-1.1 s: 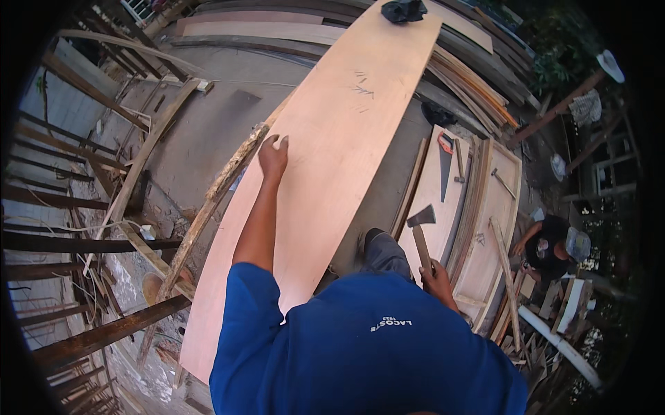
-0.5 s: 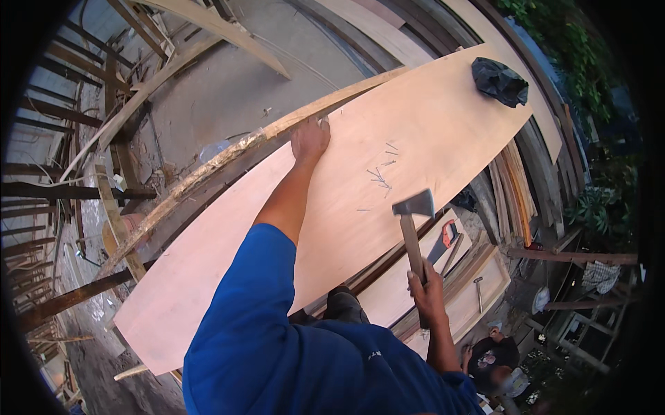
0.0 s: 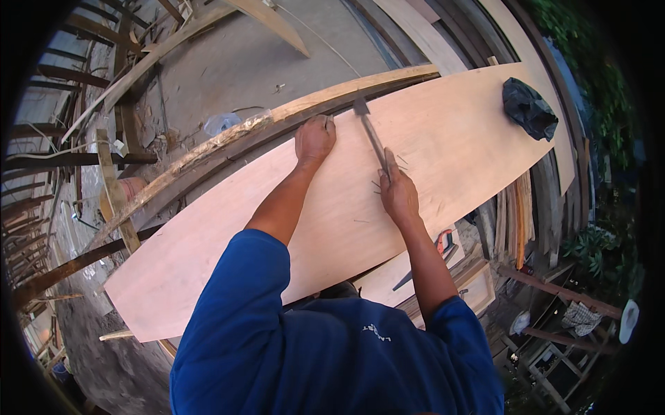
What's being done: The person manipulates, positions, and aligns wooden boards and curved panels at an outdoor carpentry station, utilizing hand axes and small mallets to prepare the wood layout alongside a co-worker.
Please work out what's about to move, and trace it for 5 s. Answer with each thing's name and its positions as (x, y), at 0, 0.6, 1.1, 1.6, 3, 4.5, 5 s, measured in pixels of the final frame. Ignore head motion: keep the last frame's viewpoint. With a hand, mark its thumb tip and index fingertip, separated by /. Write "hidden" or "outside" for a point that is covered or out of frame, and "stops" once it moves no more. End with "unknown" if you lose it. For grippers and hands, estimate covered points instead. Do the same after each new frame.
hand axe with wooden handle: (371, 133) (409, 115) (375, 128) (371, 126) (248, 237) (165, 206) (175, 212)
left hand: (331, 119)/(325, 124) (325, 122)/(321, 122) (321, 116)/(319, 112) (324, 114)/(322, 106) (159, 237)/(156, 233) stops
right hand: (383, 175)/(389, 150) (398, 164)/(418, 139) (385, 167)/(390, 143) (384, 161)/(388, 140) (248, 263)/(256, 249) (170, 209)/(172, 197) (188, 240)/(186, 223)

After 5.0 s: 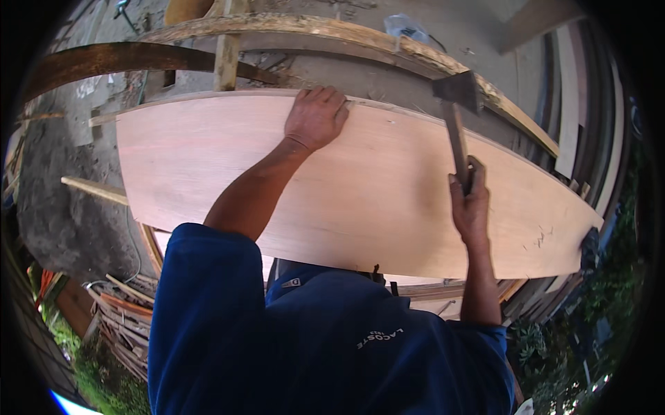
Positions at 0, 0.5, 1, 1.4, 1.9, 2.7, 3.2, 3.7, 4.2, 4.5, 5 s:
hand axe with wooden handle: (456, 127) (432, 144) (436, 173) (413, 144) (411, 143) (223, 182) (154, 93) (152, 91) (154, 96) (134, 102) (159, 108)
left hand: (347, 108)/(344, 101) (350, 103)/(344, 97) (353, 101)/(347, 97) (355, 99)/(349, 94) (310, 117)/(300, 102) (142, 120)/(130, 97) (142, 122)/(134, 102) (142, 125)/(134, 110) (143, 124)/(135, 109) (141, 122)/(132, 107) (137, 144)/(129, 109)
right hand: (454, 176)/(467, 158) (428, 189)/(443, 166) (419, 201)/(442, 186) (411, 186)/(428, 164) (411, 177)/(423, 155) (226, 214)/(238, 193) (154, 93)/(168, 75) (154, 99)/(168, 83) (156, 99)/(170, 83) (142, 109)/(139, 90) (167, 134)/(171, 114)

